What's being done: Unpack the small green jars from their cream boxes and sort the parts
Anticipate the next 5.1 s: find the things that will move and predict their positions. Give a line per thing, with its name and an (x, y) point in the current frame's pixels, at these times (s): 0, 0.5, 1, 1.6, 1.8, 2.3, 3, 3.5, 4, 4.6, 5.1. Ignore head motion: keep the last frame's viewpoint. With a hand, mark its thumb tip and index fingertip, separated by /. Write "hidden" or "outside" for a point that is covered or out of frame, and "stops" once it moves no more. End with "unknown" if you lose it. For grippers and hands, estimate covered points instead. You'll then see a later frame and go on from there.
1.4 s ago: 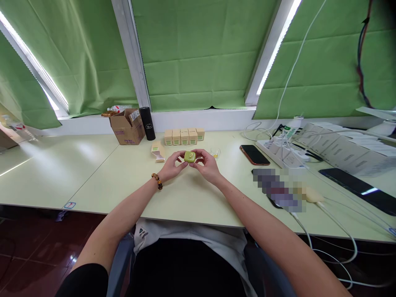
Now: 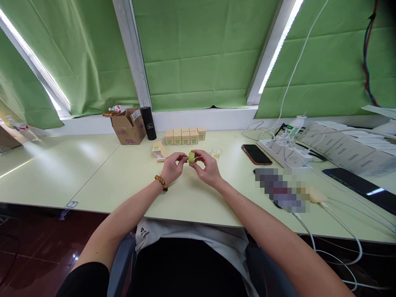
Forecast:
green square jar cap: (191, 157) (190, 157) (191, 159) (188, 159) (189, 160) (188, 159) (175, 154) stops
left hand: (186, 158)/(187, 158) (187, 159)/(186, 159) (189, 162)/(188, 149) (192, 165)/(189, 155) (194, 166)/(191, 157) (191, 165)/(190, 157) (176, 159)/(176, 150) (174, 156)/(174, 153) (175, 155)/(174, 152) (166, 154)/(168, 150) (162, 152)/(165, 150)
right hand: (190, 163)/(190, 153) (190, 163)/(188, 152) (193, 164)/(186, 152) (193, 160)/(189, 160) (194, 160)/(189, 161) (195, 159)/(192, 163) (194, 153)/(191, 156) (199, 157)/(196, 159) (196, 166)/(194, 169) (195, 157)/(191, 159) (194, 156)/(189, 156)

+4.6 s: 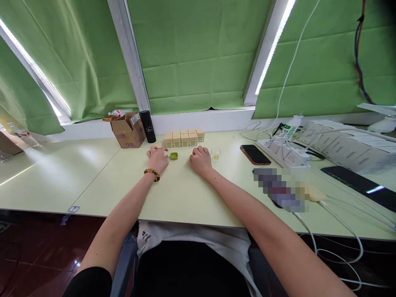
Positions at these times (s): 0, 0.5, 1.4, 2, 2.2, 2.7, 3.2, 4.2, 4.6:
cream box with green label: (192, 139) (192, 139) (192, 139) (192, 139) (192, 139) (192, 139) (193, 139) (184, 164) (184, 167)
left hand: (166, 156)/(168, 152) (162, 155)/(165, 153) (170, 155)/(173, 152) (180, 147)/(182, 143) (186, 145)/(188, 137) (191, 146)/(194, 139) (192, 145)/(197, 135) (182, 166)/(182, 153) (170, 164)/(174, 155)
right hand: (195, 158)/(191, 160) (193, 158)/(189, 158) (204, 158)/(202, 152) (194, 169)/(193, 167) (191, 172)/(190, 169) (191, 173)/(189, 169) (192, 173)/(190, 169) (193, 172)/(194, 169) (197, 168)/(195, 168)

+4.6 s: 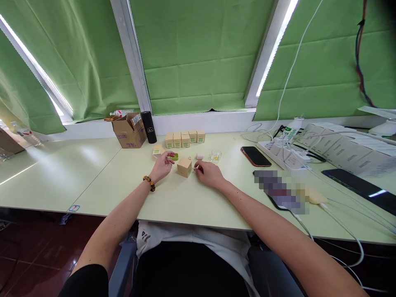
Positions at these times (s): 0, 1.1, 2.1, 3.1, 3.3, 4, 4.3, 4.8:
left hand: (170, 165)/(174, 156) (190, 176)/(181, 167) (181, 168)/(186, 160) (187, 173)/(187, 164) (186, 173)/(187, 163) (186, 173)/(189, 159) (186, 173)/(187, 155) (189, 175)/(192, 159)
right hand: (198, 169)/(196, 169) (193, 172)/(189, 164) (193, 170)/(193, 153) (194, 170)/(192, 154) (197, 166)/(195, 153) (203, 163)/(193, 159) (198, 164)/(193, 162) (193, 166)/(194, 169)

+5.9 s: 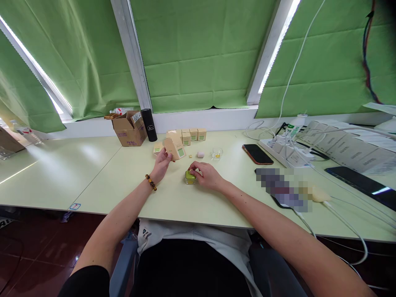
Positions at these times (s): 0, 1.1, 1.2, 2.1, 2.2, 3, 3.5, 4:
cream box with green label: (174, 147) (192, 152) (192, 152) stops
left hand: (172, 153)/(174, 146) (185, 163)/(183, 148) (186, 163)/(184, 148) (186, 167)/(184, 151) (186, 168)/(184, 151) (188, 164)/(185, 152) (183, 162)/(186, 153) (185, 160)/(183, 160)
right hand: (192, 171)/(191, 173) (197, 156)/(195, 155) (195, 157)/(194, 155) (194, 156)/(195, 156) (196, 155)/(196, 156) (196, 155)/(197, 157) stops

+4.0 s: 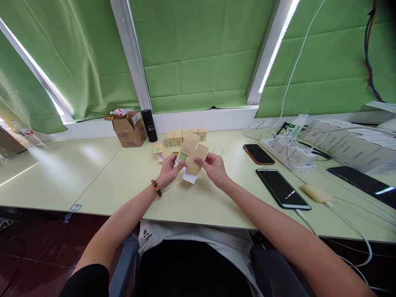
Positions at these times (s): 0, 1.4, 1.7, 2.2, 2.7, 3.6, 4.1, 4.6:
cream box with green label: (192, 156) hidden (150, 155) stops
green jar cap with white inner cup: (192, 175) (192, 175) (192, 175) (192, 175) (192, 174) (189, 163) stops
clear square jar body: (191, 181) (191, 181) (191, 181) (191, 181) (192, 180) (194, 164) (195, 159) (196, 165)
right hand: (196, 159)/(195, 158) (199, 158)/(198, 156) (197, 159)/(197, 158) (198, 161)/(196, 159) (201, 170)/(195, 165) (193, 167)/(193, 158) (194, 165)/(197, 155) (189, 167)/(191, 160)

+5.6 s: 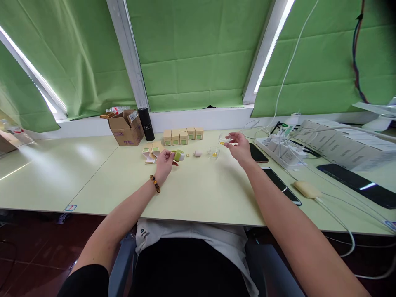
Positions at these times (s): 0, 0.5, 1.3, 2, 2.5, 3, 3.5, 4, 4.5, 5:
green jar cap with white inner cup: (178, 156) (179, 156) (179, 156) (179, 156) (181, 155) (192, 155) (188, 157) stops
clear square jar body: (225, 140) (225, 151) stops
left hand: (176, 150)/(172, 155) (176, 150)/(173, 155) (177, 150)/(173, 155) (177, 152)/(175, 156) (184, 159)/(182, 157) (181, 160)/(180, 152) (184, 161)/(187, 153) (184, 163)/(189, 154) stops
right hand: (221, 142)/(228, 136) (227, 155)/(226, 144) (221, 154)/(219, 153) (207, 153)/(205, 146) (181, 163)/(183, 152) (187, 161)/(190, 152) (187, 158)/(187, 153) (188, 158)/(185, 155) (187, 159)/(185, 157) (189, 159)/(183, 158)

